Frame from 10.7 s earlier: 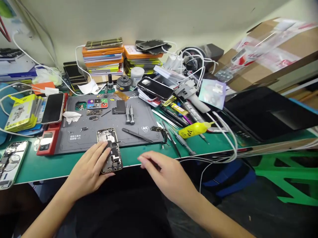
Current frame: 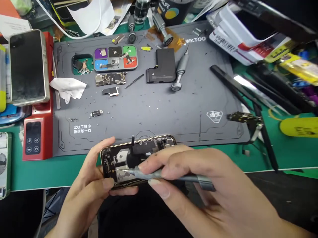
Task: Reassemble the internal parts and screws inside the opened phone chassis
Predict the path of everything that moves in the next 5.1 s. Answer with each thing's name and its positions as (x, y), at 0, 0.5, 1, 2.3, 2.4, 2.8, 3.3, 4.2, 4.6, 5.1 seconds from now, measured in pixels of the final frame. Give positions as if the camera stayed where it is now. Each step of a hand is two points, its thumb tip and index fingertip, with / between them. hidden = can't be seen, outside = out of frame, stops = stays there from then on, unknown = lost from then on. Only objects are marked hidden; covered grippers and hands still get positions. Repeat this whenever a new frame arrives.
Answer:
gray precision screwdriver: (169, 177) (183, 177) hidden (167, 184) (166, 184) (162, 182) (160, 173) (145, 162) (144, 161) (141, 160)
left hand: (116, 169)/(108, 140) (112, 166)/(102, 170) (112, 164)/(105, 172) (109, 164)/(107, 173) (109, 164)/(107, 172) (109, 163)/(106, 170) (115, 168)/(104, 162) (106, 165)/(99, 142) (106, 164)/(97, 142) (107, 163)/(95, 141)
right hand: (152, 173)/(161, 180) (162, 175)/(176, 181) unknown

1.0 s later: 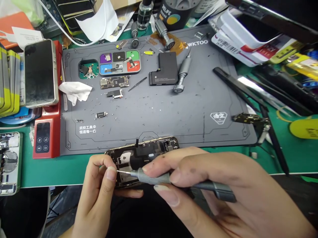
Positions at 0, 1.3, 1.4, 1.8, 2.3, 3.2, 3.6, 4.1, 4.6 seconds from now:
gray precision screwdriver: hidden (170, 180) (170, 181) (166, 180) (164, 172) (149, 161) (148, 160) stops
left hand: (117, 162)/(110, 171) (114, 162)/(112, 171) (114, 162)/(112, 170) (114, 162)/(111, 169) (120, 166)/(109, 161) (111, 164)/(104, 142) (111, 163)/(102, 141) (112, 162)/(100, 141) (111, 161)/(99, 142)

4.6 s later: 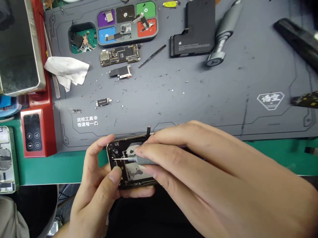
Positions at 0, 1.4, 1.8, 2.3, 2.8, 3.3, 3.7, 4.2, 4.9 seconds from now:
opened phone chassis: (149, 159) (146, 160) (145, 159) (144, 158) (144, 158) (142, 158) stops
gray precision screwdriver: (162, 160) (149, 156) (148, 154) (147, 154) (148, 155) (147, 153) stops
left hand: (116, 161)/(100, 136) (113, 158)/(109, 136) (112, 157)/(110, 138) (113, 157)/(109, 138) (112, 158)/(108, 138) (112, 158)/(110, 131) (112, 157)/(111, 134) stops
right hand: (161, 154)/(147, 172) (144, 156)/(136, 158) (141, 151)/(139, 157) (138, 153)/(135, 151) (141, 151)/(133, 151) (142, 148)/(135, 155) (139, 150)/(135, 153) (137, 148)/(132, 151) (138, 149)/(134, 153)

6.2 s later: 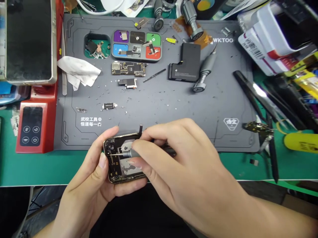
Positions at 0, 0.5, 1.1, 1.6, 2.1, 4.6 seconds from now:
gray precision screwdriver: (144, 153) (142, 153) (141, 153) (140, 154) (140, 153) (173, 171)
left hand: (107, 148)/(114, 128) (111, 153)/(113, 129) (114, 157)/(111, 127) stops
right hand: (143, 152)/(131, 152) (141, 152)/(131, 153) (136, 152)/(130, 153) (134, 152)/(129, 149) (141, 151)/(127, 150) (166, 162)/(158, 168)

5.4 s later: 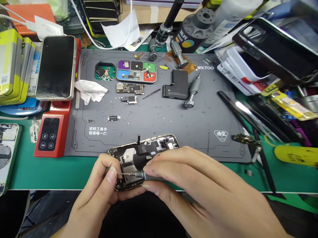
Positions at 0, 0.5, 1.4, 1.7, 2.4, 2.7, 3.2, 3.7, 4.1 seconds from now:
gray precision screwdriver: (160, 177) (161, 176) (165, 174) (155, 171) (151, 169) (150, 169) stops
left hand: (112, 162)/(120, 178) (111, 164)/(119, 180) (127, 176)/(112, 142) (120, 174)/(112, 139) (121, 175)/(111, 141) (122, 173)/(113, 140) (123, 174)/(114, 140) (124, 170)/(116, 138) (126, 169)/(118, 136)
right hand: (152, 170)/(146, 180) (156, 166)/(147, 177) (165, 167)/(149, 175) (148, 167)/(141, 183) (144, 163)/(133, 174) (144, 163)/(133, 176) (145, 163)/(133, 176) (149, 167)/(135, 177) (145, 166)/(132, 174)

